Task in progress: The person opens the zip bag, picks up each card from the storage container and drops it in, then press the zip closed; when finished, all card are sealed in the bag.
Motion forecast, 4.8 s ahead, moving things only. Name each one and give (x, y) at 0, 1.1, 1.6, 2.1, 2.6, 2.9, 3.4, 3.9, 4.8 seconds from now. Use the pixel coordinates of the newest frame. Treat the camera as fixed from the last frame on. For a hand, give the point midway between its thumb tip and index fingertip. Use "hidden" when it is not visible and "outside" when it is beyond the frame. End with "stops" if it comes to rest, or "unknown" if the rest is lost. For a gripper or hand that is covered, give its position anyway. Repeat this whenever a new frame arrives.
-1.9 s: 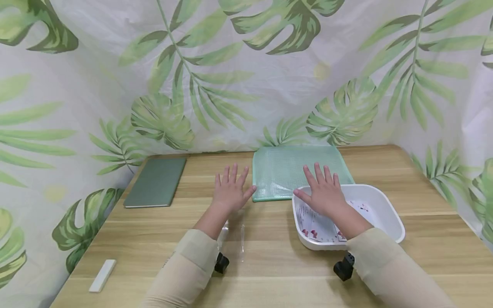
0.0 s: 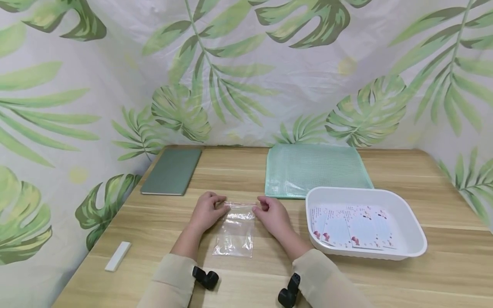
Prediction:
clear plastic zip bag: (236, 229) (237, 230) (244, 223) (248, 213) (253, 212) stops
left hand: (219, 202) (221, 201) (229, 192) (230, 184) (242, 181) (245, 181) (246, 184) (247, 185) (251, 188)
right hand: (246, 202) (245, 205) (250, 203) (261, 199) (260, 201) (255, 204) (254, 205) stops

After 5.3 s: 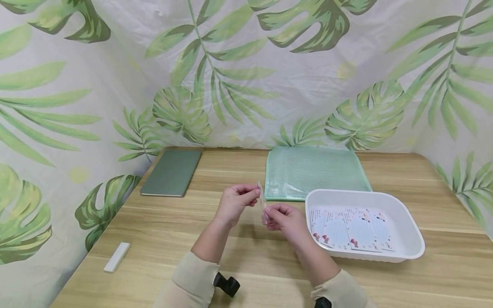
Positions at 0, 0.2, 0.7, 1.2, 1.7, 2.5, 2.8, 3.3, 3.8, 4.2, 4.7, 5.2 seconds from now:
clear plastic zip bag: (256, 211) (256, 211) (256, 211) (257, 212) (257, 211) (265, 208) (266, 205) (262, 207) (259, 209) (258, 211) stops
left hand: (251, 190) (251, 190) (253, 189) (251, 190) (244, 191) (255, 190) (260, 197) (260, 204) (258, 204) (261, 208) (266, 213) (265, 212)
right hand: (256, 209) (256, 209) (256, 207) (258, 206) (263, 204) (266, 204) (266, 204) (263, 210) (264, 210) (265, 204) stops

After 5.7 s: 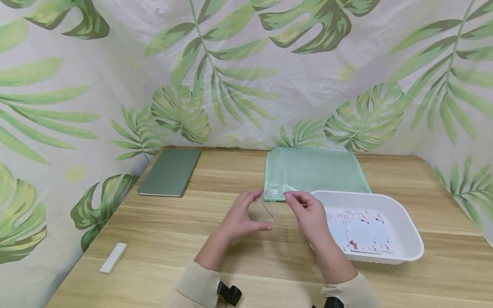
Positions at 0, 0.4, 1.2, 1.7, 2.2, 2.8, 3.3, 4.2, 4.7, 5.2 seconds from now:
white floral card: (361, 231) (361, 231) (361, 231) (362, 230) (359, 231) (347, 193) (299, 194) (285, 205) (280, 206) (267, 211)
left hand: (259, 207) (252, 199) (252, 198) (252, 199) (253, 199) (256, 201) (259, 204) (262, 206) stops
right hand: (276, 195) (314, 185) (356, 204) (349, 222) (355, 216) (354, 191) (310, 193) (291, 203) (288, 205) (272, 212)

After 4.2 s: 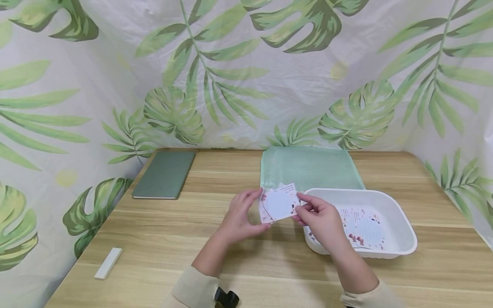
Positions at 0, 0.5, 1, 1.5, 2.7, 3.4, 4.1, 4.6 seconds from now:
white floral card: (280, 204) (275, 206) (262, 210) (259, 213) (255, 216) stops
white floral card: (329, 228) (329, 228) (329, 228) hidden (330, 227) (332, 225) (313, 195) (288, 200)
right hand: (287, 201) (283, 204) (268, 211) (277, 206) (323, 217) (326, 210) (323, 186) (297, 193)

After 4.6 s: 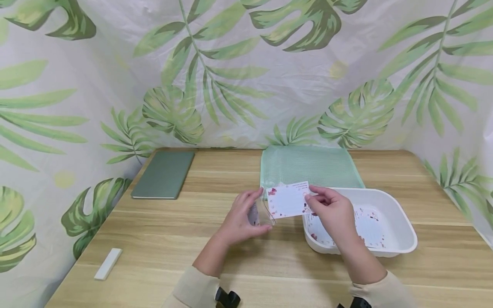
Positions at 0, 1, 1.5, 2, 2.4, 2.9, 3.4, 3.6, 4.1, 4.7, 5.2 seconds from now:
white floral card: (289, 199) (268, 209) (261, 211) (254, 216) stops
white floral card: (368, 228) (368, 228) (368, 228) (368, 228) (368, 228) (368, 228) (370, 230) (369, 229) (367, 228) (367, 223) (360, 198)
right hand: (297, 192) (272, 203) (264, 208) (273, 202) (307, 193) (342, 206) (344, 216) (343, 214) (347, 212) (351, 202) (355, 183)

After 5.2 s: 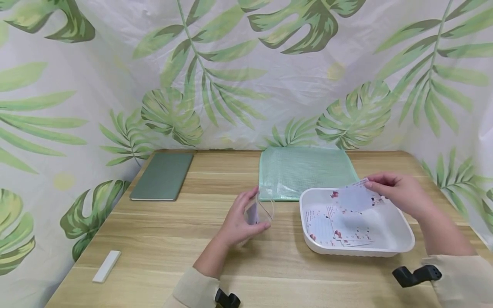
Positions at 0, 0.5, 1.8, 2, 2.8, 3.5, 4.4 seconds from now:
white floral card: (357, 198) (312, 192) (277, 198) (269, 202) (256, 213) (254, 216) (254, 217)
right hand: (353, 184) (322, 176) (279, 179) (270, 183) (275, 188) (337, 201) (339, 212)

